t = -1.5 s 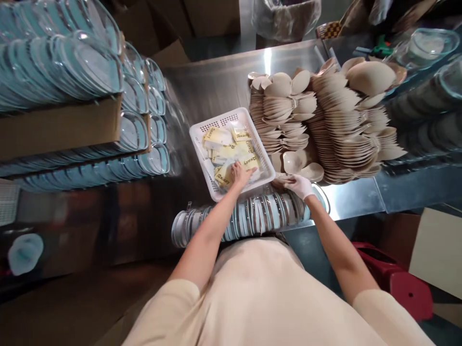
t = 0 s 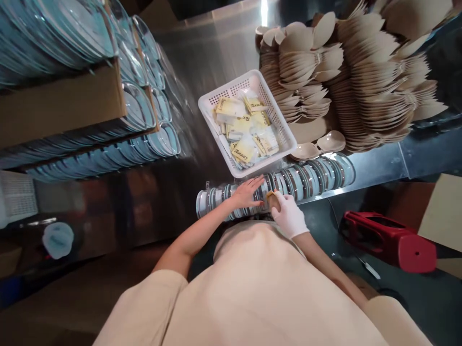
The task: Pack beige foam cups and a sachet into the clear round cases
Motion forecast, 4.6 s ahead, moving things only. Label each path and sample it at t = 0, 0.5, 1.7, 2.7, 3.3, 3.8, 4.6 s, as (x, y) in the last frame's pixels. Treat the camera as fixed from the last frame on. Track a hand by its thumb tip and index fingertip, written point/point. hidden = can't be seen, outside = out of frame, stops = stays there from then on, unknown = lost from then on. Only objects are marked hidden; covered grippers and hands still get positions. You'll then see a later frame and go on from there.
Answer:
pair of beige foam cups: (318, 147) (318, 147) (318, 147) (314, 148) (313, 165) (306, 189) (277, 228)
yellow and white sachet: hidden hidden (244, 154) (244, 154) (255, 138) (301, 173) hidden
left hand: (263, 204)/(266, 181) (260, 201)/(263, 178) (263, 210)/(266, 209) (274, 191)/(276, 181) (262, 143)/(259, 146) (294, 178)/(293, 178) (249, 211)/(255, 209)
right hand: (273, 207)/(272, 191) (267, 203)/(270, 200) (269, 212)/(269, 201) (299, 156)/(300, 158) (324, 180)/(322, 178) (309, 198)/(311, 191) (277, 228)/(283, 213)

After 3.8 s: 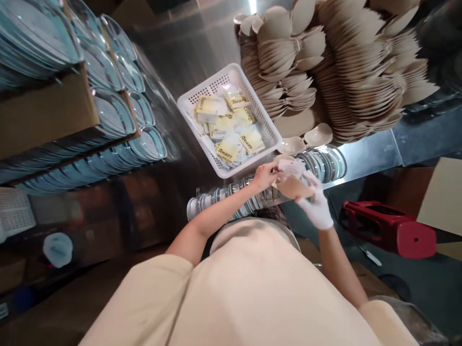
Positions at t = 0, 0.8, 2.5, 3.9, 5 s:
pair of beige foam cups: (294, 184) (267, 224) hidden hidden hidden
pair of beige foam cups: (305, 141) (305, 141) (303, 140) (306, 194) (243, 219)
yellow and white sachet: (228, 151) (228, 151) (228, 151) (293, 201) hidden
left hand: (281, 173)/(279, 174) (239, 209)/(244, 207) (244, 174)/(244, 166) (292, 197)/(296, 192) (224, 211)/(227, 208)
right hand: (293, 194)/(295, 186) (266, 225)/(272, 209) (287, 134)/(293, 141) (321, 192)/(317, 187) (237, 228)/(244, 212)

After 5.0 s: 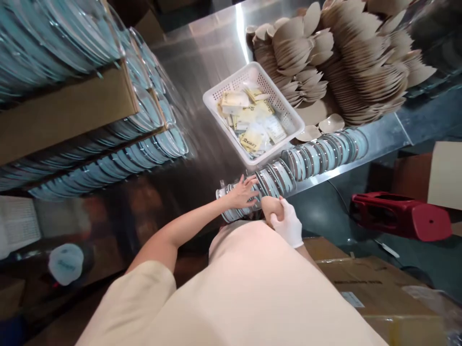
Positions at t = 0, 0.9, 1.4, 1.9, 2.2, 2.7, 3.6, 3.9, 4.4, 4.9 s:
row of clear round cases: (292, 169) (292, 170) (295, 166) (295, 166) (295, 166) (294, 164) (290, 169) (290, 173) (304, 161) (295, 164)
pair of beige foam cups: (320, 129) (320, 129) (331, 122) (307, 184) (311, 195) (262, 204) hidden hidden hidden hidden
yellow and white sachet: hidden hidden (269, 130) (299, 157) (300, 185) hidden hidden hidden hidden hidden
left hand: (254, 201)/(255, 199) (261, 187)/(260, 178) (282, 135)/(278, 136) (301, 158)/(301, 165) (303, 202)/(300, 186) (240, 208)/(239, 186) (241, 209)/(242, 189) (250, 188)/(251, 176) (281, 168)/(286, 153) (278, 162)/(278, 152)
right hand: (272, 214)/(277, 198) (289, 175)/(286, 174) (310, 117)/(311, 126) (323, 198)/(319, 203) (325, 193)/(321, 184) (261, 213)/(263, 196) (250, 203)/(247, 202) (347, 142)/(344, 134) (392, 85)/(385, 73) unknown

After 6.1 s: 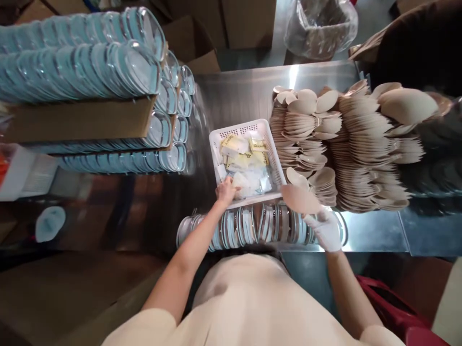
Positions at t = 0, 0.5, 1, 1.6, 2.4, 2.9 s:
pair of beige foam cups: (301, 199) (207, 285) (211, 276) (180, 233) hidden hidden
yellow and white sachet: (240, 184) (227, 251) hidden hidden hidden hidden
left hand: (242, 186)/(234, 182) (230, 238)/(237, 241) (200, 281)/(221, 247) (179, 241)/(197, 222) (226, 248)/(234, 226) (259, 244)/(261, 222)
right hand: (303, 211)/(304, 204) (211, 305)/(218, 290) unknown

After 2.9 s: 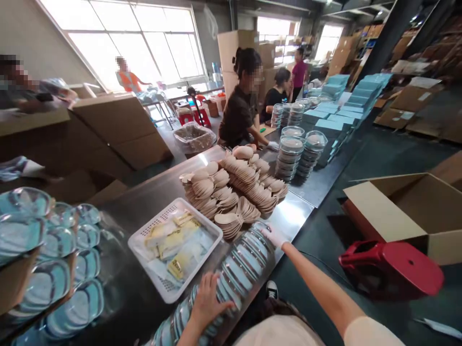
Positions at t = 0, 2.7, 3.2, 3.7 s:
row of clear round cases: (224, 291) hidden hidden (208, 293)

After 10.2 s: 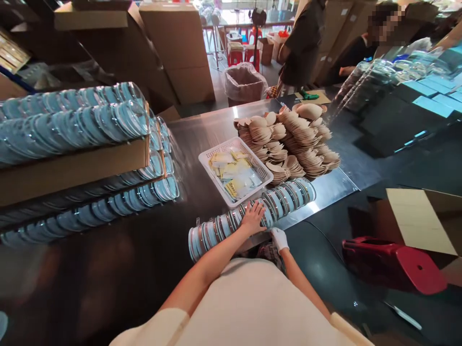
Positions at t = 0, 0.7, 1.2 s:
left hand: (266, 228)/(265, 208) (267, 224)/(260, 201) (268, 224)/(260, 198)
right hand: (272, 228)/(272, 234) (268, 217)/(267, 223) (270, 207)/(267, 209)

